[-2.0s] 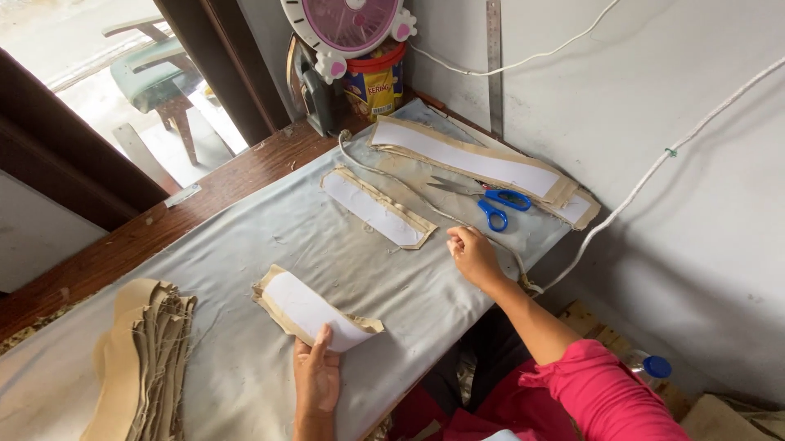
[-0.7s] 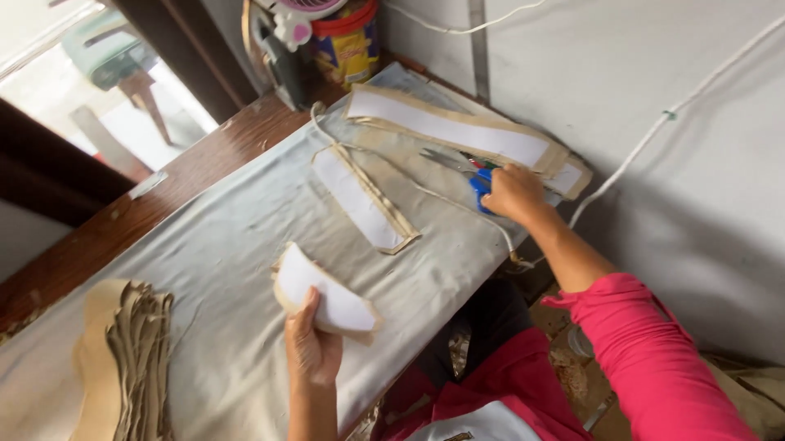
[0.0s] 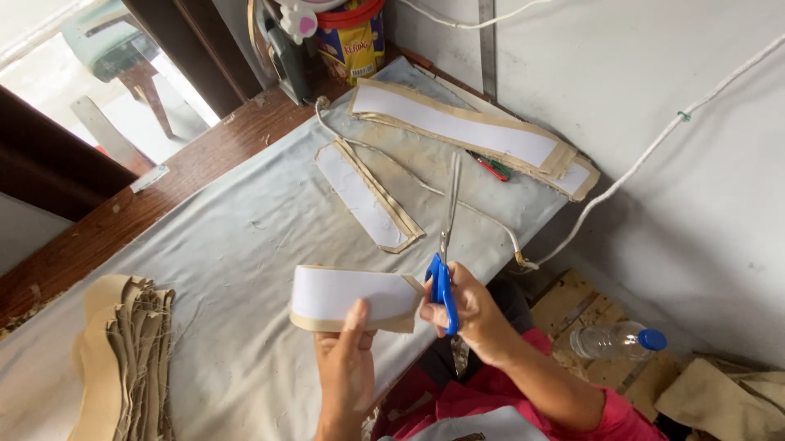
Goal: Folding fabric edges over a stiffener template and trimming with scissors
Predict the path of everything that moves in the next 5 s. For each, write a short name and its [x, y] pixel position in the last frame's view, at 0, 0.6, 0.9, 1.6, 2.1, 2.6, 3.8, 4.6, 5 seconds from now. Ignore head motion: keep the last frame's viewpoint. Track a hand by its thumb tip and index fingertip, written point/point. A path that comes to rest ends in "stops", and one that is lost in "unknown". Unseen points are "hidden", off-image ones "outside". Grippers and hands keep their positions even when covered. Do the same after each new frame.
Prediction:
blue-handled scissors: [442, 260] [445, 355] [450, 348] [446, 360] [444, 364] [442, 369] [447, 381] stops
beige fabric strip with white stiffener: [343, 298] [320, 323] [319, 335] [392, 362] [393, 364] [383, 362] [361, 384] [365, 389] [368, 396]
left hand: [354, 305]/[334, 279] [295, 303]/[294, 288] [308, 314]/[298, 294] [394, 317]/[400, 322] [395, 318]/[399, 332] [382, 315]/[390, 325] [384, 331]/[392, 338] [390, 338]/[409, 337] [400, 347]/[395, 368]
right hand: [424, 315]/[433, 293] [443, 395]/[445, 380] [451, 403]/[449, 379] [447, 416]/[447, 394] [441, 416]/[447, 399] [443, 414]/[450, 406] [448, 422]/[462, 415] stops

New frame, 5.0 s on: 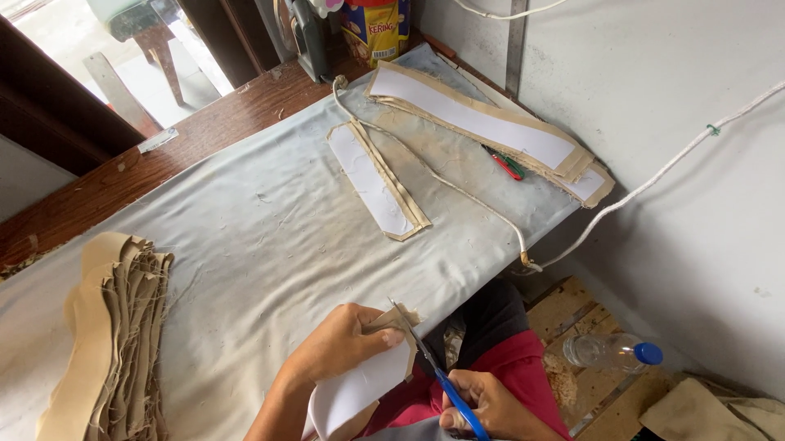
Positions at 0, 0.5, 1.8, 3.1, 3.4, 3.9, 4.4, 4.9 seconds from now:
blue-handled scissors: [438, 370] [443, 381] [527, 176] stops
beige fabric strip with white stiffener: [363, 379] [356, 381] [314, 371] [377, 372] [389, 378] [378, 339] [397, 369] [385, 348]
left hand: [399, 333]/[392, 354] [392, 336]/[394, 351] [253, 328]/[282, 322] [375, 340]/[382, 344] [390, 358]/[394, 363] [363, 327]/[361, 319] [374, 367]/[355, 357] [362, 344]/[370, 346]
right hand: [437, 418]/[450, 410] [439, 413]/[456, 413] [405, 386]/[397, 374] [402, 333]/[387, 347] [389, 326]/[392, 336] [402, 360]/[404, 364] [420, 341]/[419, 350] [410, 352]/[400, 373]

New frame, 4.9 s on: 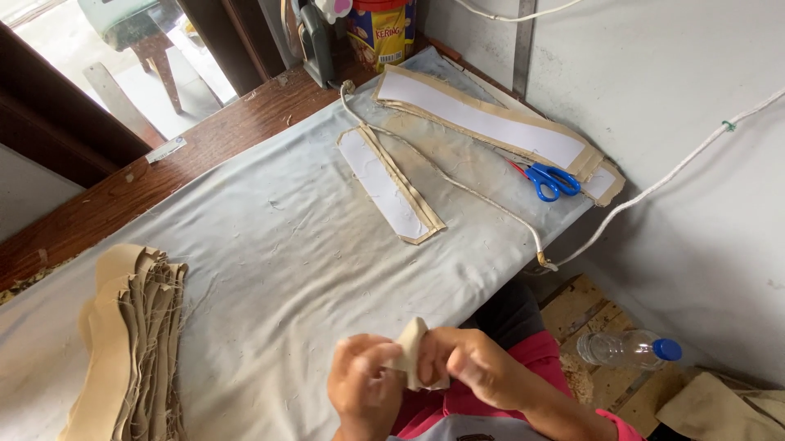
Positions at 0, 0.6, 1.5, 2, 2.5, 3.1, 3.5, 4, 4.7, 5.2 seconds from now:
beige fabric strip with white stiffener: [413, 354] [411, 350] [426, 346] [433, 373] [445, 367] [449, 360] [453, 375] [432, 370] [431, 372] [435, 356]
left hand: [388, 351]/[398, 353] [390, 313]/[381, 289] [406, 319]/[407, 300] [406, 336]/[424, 362] [424, 342]/[431, 338] [440, 357]/[452, 334] [445, 364]/[456, 360] [425, 340]/[428, 331] [427, 342]/[430, 338] [417, 334]/[417, 329]
right hand: [442, 357]/[429, 379] [464, 403]/[468, 414] [439, 320]/[418, 320] [429, 299]/[441, 329] [441, 293]/[457, 323] [442, 291]/[448, 323] [433, 302]/[444, 325] [440, 332]/[436, 330] [442, 335]/[437, 329] [437, 338]/[432, 342]

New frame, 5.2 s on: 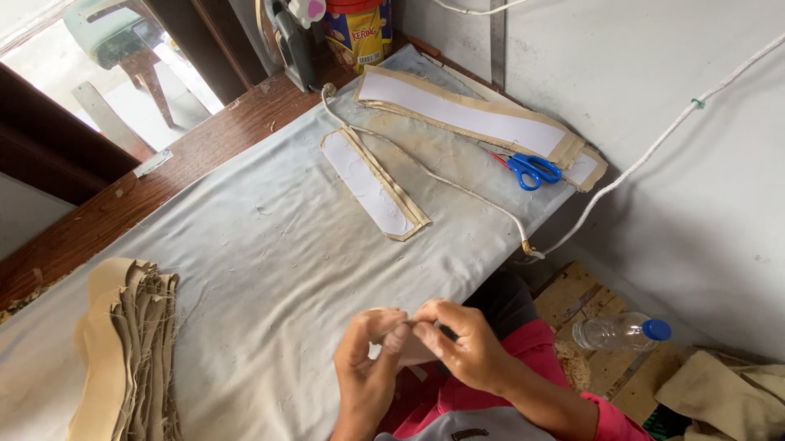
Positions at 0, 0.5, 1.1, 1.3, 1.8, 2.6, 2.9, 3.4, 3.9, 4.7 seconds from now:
beige fabric strip with white stiffener: [415, 348] [323, 315] [333, 316] [328, 317] [322, 329] [339, 334] [341, 338] [66, 384] [99, 352] [99, 352]
beige fabric strip with white stiffener: [374, 184] [374, 184] [374, 184] [374, 184] [374, 184] [374, 184] [374, 184] [374, 184] [371, 183] [416, 376]
left hand: [397, 327]/[398, 323] [223, 330]/[221, 327] [256, 335]/[254, 325] [248, 337]/[244, 328] [390, 341]/[383, 308] [276, 328]/[253, 305] [265, 344]/[261, 338] outside outside/[141, 422] [385, 423]/[393, 423]
right hand: [416, 330]/[413, 335] [404, 293]/[412, 303] [404, 281]/[400, 289] [400, 275]/[409, 290] [410, 302]/[406, 287] [409, 335]/[404, 303] [417, 341]/[416, 297] [429, 332]/[420, 309] [405, 225]/[421, 206] [412, 367]/[374, 304]

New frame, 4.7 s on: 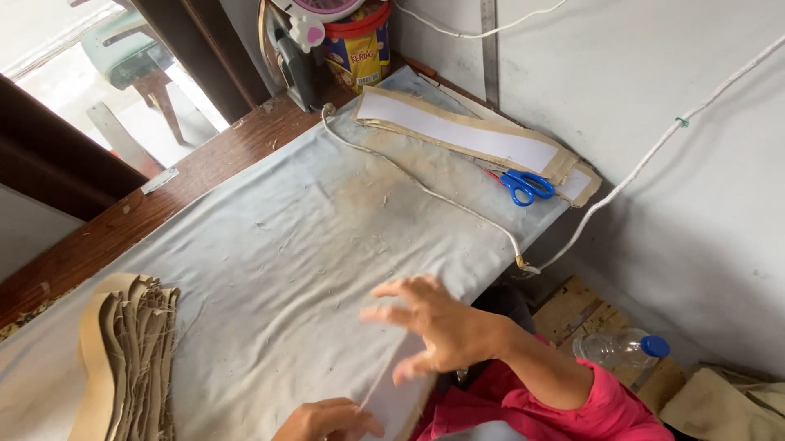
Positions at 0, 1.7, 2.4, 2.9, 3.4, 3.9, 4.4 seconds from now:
beige fabric strip with white stiffener: [400, 392] [401, 332] [397, 350] [395, 365] [386, 363] [390, 376] [399, 373]
right hand: [397, 383]/[362, 319] [416, 346]/[401, 325] [412, 377]/[392, 366] [421, 335]/[415, 322] [413, 356]/[405, 354] [404, 339]/[407, 356] [418, 360]/[414, 348]

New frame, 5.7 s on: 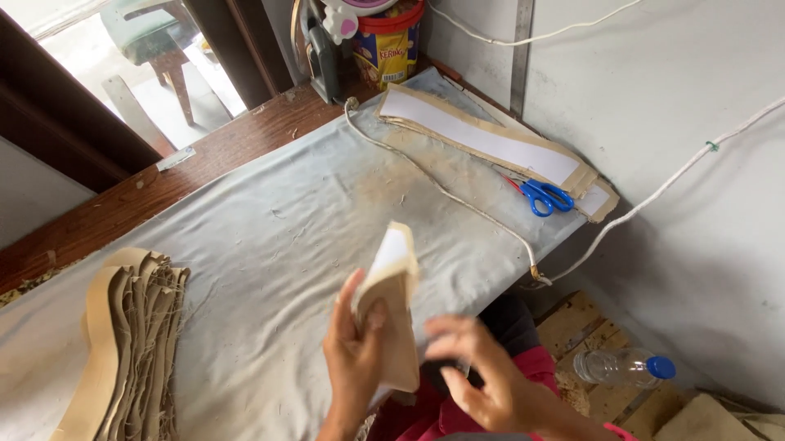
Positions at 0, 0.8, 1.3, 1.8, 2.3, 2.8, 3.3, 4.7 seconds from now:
beige fabric strip with white stiffener: [390, 309] [426, 376] [442, 384] [449, 387] [451, 382] [417, 337] [424, 356] [346, 337]
left hand: [380, 311]/[363, 277] [414, 355]/[425, 358] [418, 356]/[434, 387] [433, 371]/[447, 367] [436, 374]/[439, 358] [409, 346]/[405, 311] [414, 340]/[429, 332] [244, 308]/[237, 311]
right hand: [443, 375]/[433, 355] [441, 311]/[442, 341] [443, 315]/[443, 339] [436, 306]/[443, 335] [434, 299]/[452, 330] [440, 323]/[432, 293] [430, 334]/[428, 309] [423, 360]/[442, 368]

